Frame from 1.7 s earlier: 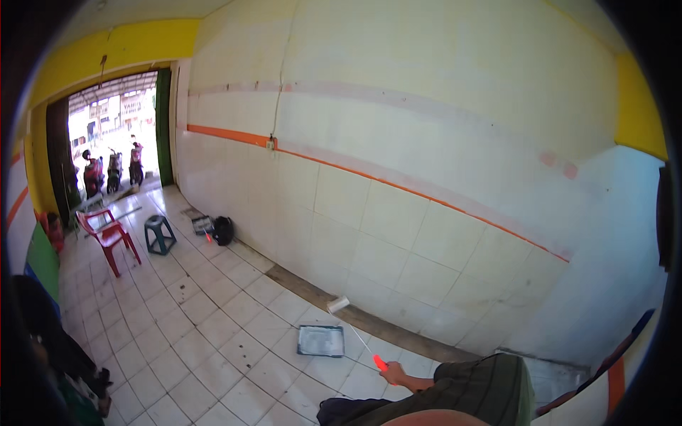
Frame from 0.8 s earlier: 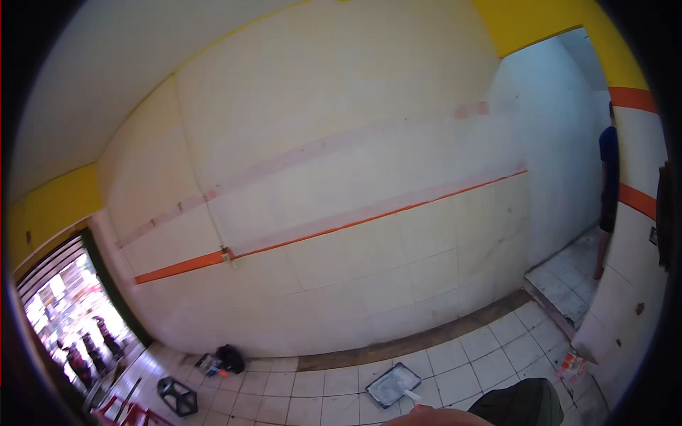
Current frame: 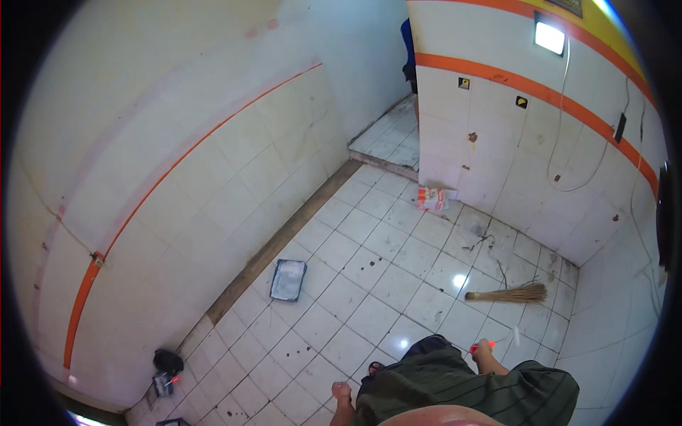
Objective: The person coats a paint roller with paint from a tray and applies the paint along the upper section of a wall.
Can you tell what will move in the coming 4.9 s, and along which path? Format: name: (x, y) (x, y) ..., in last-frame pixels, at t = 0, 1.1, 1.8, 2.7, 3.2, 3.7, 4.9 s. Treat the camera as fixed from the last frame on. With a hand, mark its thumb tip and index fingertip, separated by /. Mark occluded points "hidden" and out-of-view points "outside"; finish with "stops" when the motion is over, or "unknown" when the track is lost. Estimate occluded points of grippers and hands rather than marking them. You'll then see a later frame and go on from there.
paint roller with orange handle: (490, 344) (512, 343) hidden (243, 130) (171, 84) (155, 76) (151, 54)
left hand: (346, 384)/(344, 383) (418, 353)/(421, 350) (350, 388)/(350, 389) (305, 331)/(308, 331) (287, 309)/(290, 308) (269, 310)/(271, 312) (259, 288)/(262, 289)
right hand: (483, 341)/(482, 345) (506, 343)/(504, 346) (453, 326)/(457, 328) (252, 138)/(246, 125) (175, 90)/(173, 81) (157, 80)/(157, 75) (157, 59)/(160, 59)

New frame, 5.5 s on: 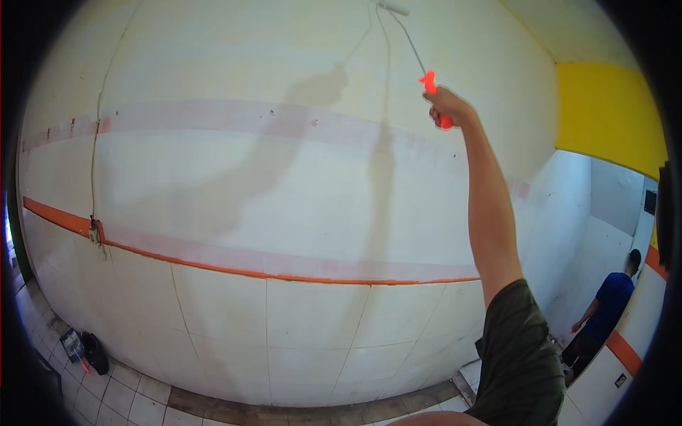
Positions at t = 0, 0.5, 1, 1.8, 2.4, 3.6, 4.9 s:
paint roller with orange handle: (427, 78) (426, 161) (417, 258) outside outside hidden hidden
right hand: (425, 99)/(430, 103) (426, 186)/(431, 186) (414, 280)/(424, 273) outside outside unknown

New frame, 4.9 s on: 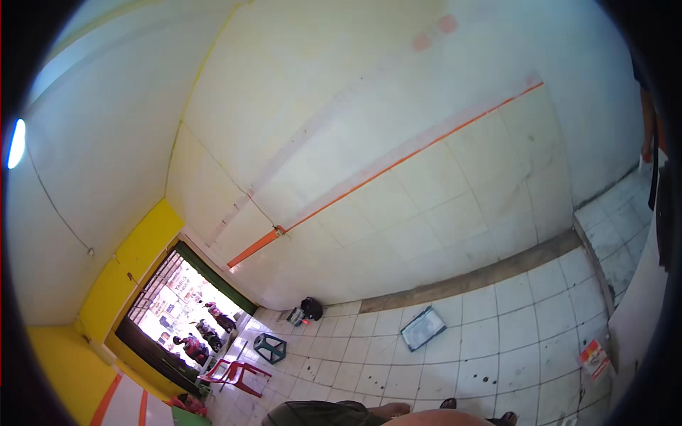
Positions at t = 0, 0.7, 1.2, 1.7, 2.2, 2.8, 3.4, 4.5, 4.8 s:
paint roller with orange handle: hidden hidden hidden hidden (479, 363) (399, 361) (330, 355) hidden hidden
left hand: (416, 409)/(419, 407) (470, 412)/(476, 407) (442, 421)/(443, 419) (421, 417)/(422, 417) outside outside (352, 423)/(357, 425) (260, 414)/(262, 414) (259, 401)/(261, 400)
right hand: outside outside outside (534, 397)/(537, 403) (477, 370)/(479, 373) (394, 365)/(400, 367) (328, 358)/(330, 358) (309, 358)/(314, 357) (297, 360)/(303, 360)

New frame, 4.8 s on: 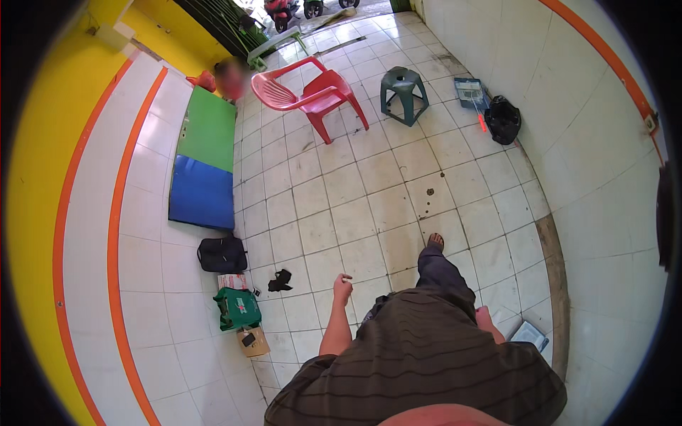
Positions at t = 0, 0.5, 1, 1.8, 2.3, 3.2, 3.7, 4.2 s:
paint roller with orange handle: hidden (501, 200) (517, 248) (461, 255) (426, 247) (521, 348) (536, 351) (540, 345)
left hand: (348, 285)/(351, 279) (387, 252)/(383, 252) (439, 176)/(437, 175) (491, 133)/(489, 134) (537, 171)/(539, 175) (606, 247)/(606, 252) unknown
right hand: (468, 312)/(472, 314) (494, 205)/(496, 207) (511, 255)/(510, 258) (467, 258)/(466, 258) (433, 242)/(434, 238) (520, 341)/(513, 341) (538, 350)/(528, 350) (541, 342)/(536, 341)

